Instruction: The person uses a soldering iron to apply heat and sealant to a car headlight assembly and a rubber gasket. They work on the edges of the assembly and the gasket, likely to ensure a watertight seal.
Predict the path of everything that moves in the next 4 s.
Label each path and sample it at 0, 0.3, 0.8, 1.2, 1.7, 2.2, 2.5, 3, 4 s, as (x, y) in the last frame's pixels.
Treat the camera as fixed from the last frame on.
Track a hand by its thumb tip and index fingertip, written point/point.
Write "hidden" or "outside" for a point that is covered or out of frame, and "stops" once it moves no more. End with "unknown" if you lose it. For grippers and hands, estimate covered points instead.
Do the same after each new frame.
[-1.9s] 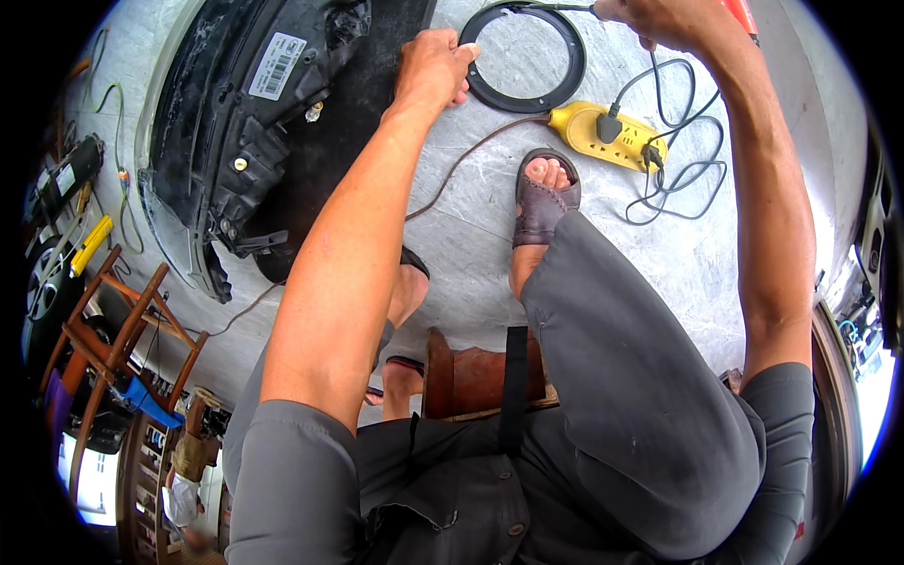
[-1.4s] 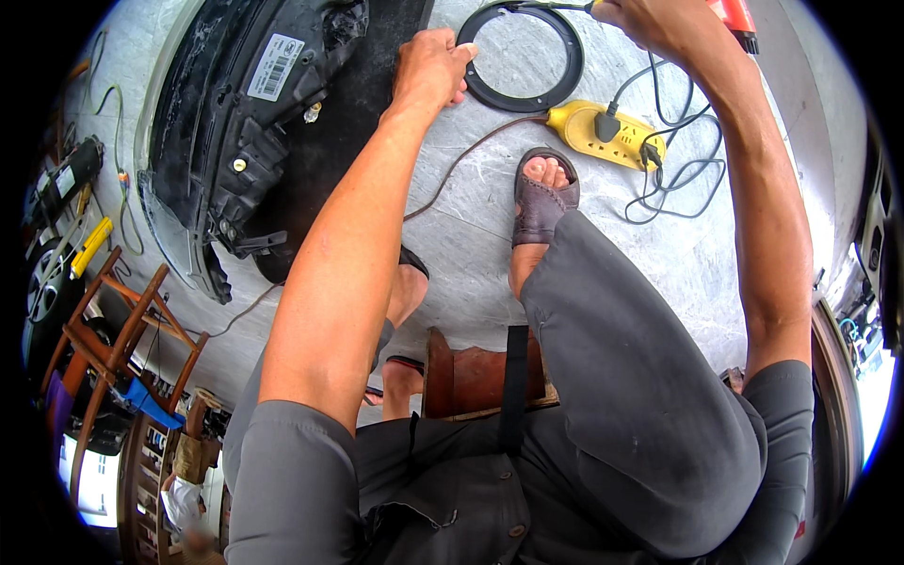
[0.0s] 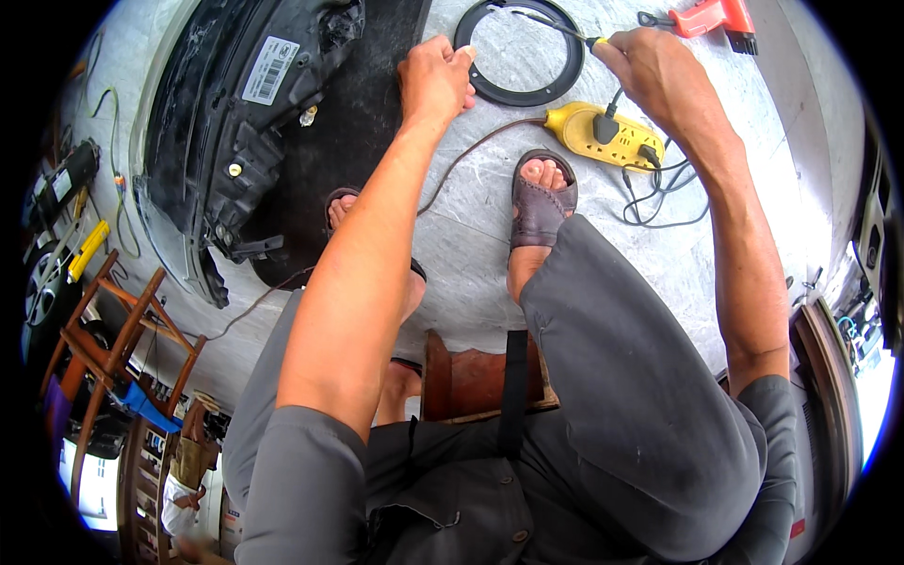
yellow-handled soldering iron: (597, 45) (592, 45) (582, 44) (578, 48) (560, 63) (560, 60) (568, 58) (570, 51) (583, 50)
right hand: (602, 44)/(625, 57) (597, 49)/(612, 59) (587, 48)/(599, 52) (581, 53)/(596, 58) (553, 68)/(582, 84) (555, 67)/(581, 83) (564, 63)/(589, 76) (569, 54)/(595, 65) (582, 57)/(593, 62)

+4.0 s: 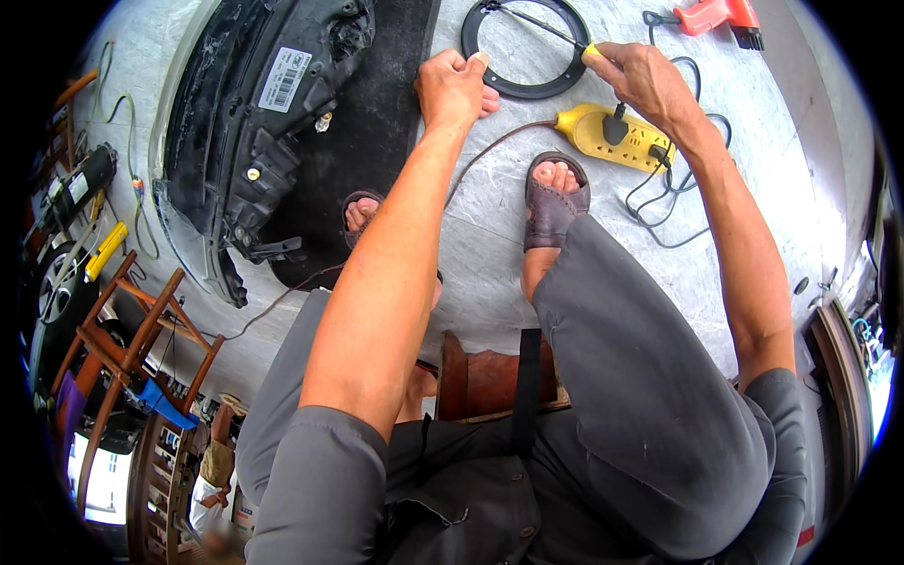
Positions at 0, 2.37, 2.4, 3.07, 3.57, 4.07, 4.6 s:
yellow-handled soldering iron: (589, 51) (590, 10) (591, 11) (604, 49) (617, 58) (603, 55) (602, 54)
right hand: (589, 58)/(600, 62) (601, 21)/(618, 21) (602, 21)/(620, 23) (609, 56)/(618, 50) (623, 62)/(632, 70) (602, 63)/(617, 66) (602, 61)/(615, 71)

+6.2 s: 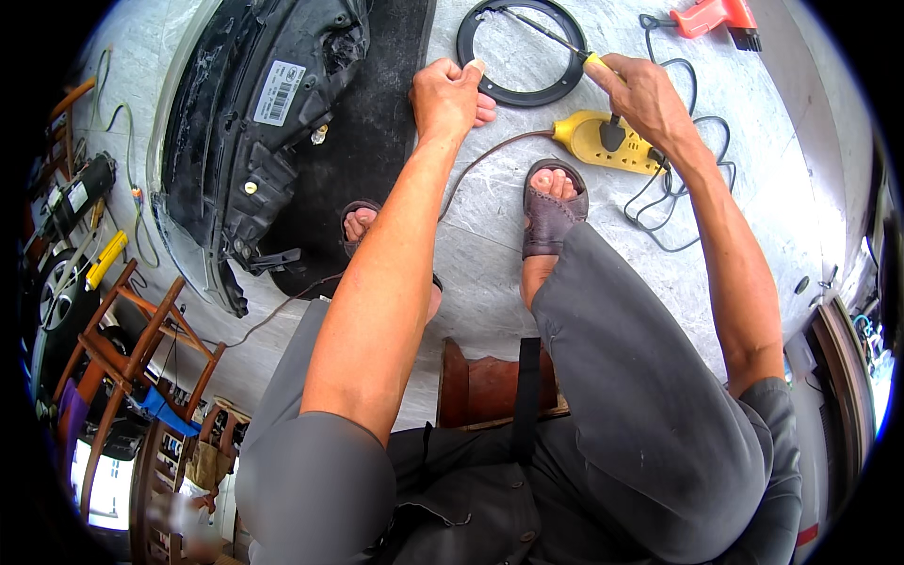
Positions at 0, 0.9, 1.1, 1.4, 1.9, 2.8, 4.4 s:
yellow-handled soldering iron: (592, 61) (563, 97) (534, 97) (506, 99) (507, 104) (503, 107) (493, 107)
left hand: (482, 64)/(473, 87) (448, 113)/(445, 125) (386, 156)/(394, 181) (367, 151)/(377, 178) (377, 138)/(380, 167) stops
right hand: (590, 67)/(602, 76) (560, 107)/(564, 107) (528, 112)/(535, 109) (500, 111)/(509, 109) (498, 118)/(509, 111) (494, 123)/(506, 119) (485, 121)/(494, 118)

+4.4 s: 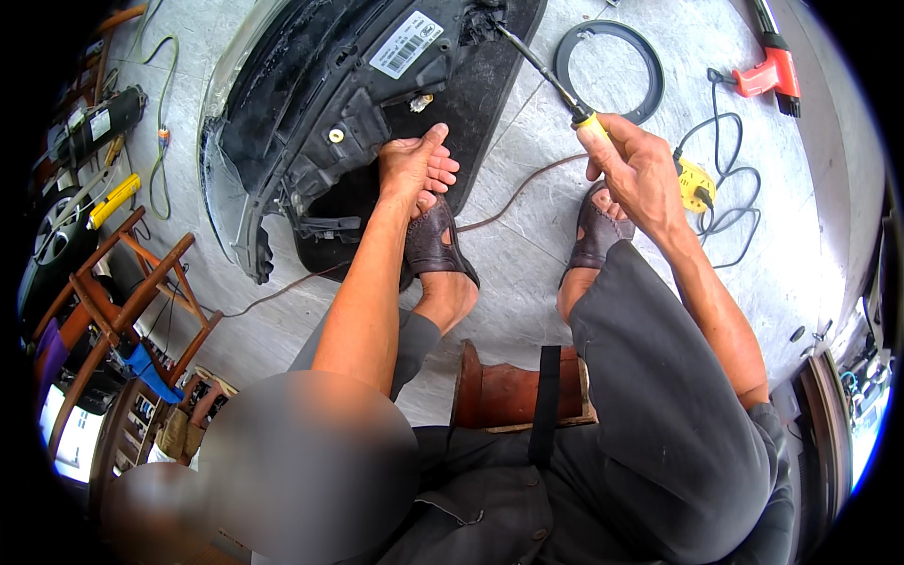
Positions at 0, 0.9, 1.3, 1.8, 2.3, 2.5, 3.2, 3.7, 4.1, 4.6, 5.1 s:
yellow-handled soldering iron: (588, 121) (604, 112) (596, 127) (594, 131) (594, 125) (593, 122) (596, 126) (597, 128) (593, 125) (597, 125) (620, 130)
left hand: (446, 127)/(441, 155) (446, 127)/(440, 155) (446, 126)/(440, 155) (447, 126)/(440, 156) (447, 126)/(440, 156) (447, 126)/(440, 156) (447, 126)/(440, 155) (448, 125)/(440, 155) (448, 126)/(440, 155) (447, 125)/(440, 154) (482, 55)/(498, 39)
right hand: (583, 133)/(582, 132) (600, 127)/(600, 116) (593, 137)/(591, 129) (591, 141)/(589, 135) (593, 136)/(587, 132) (591, 132)/(587, 128) (594, 137)/(589, 137) (594, 140)/(590, 137) (594, 135)/(590, 136) (596, 133)/(592, 135) (619, 142)/(608, 140)

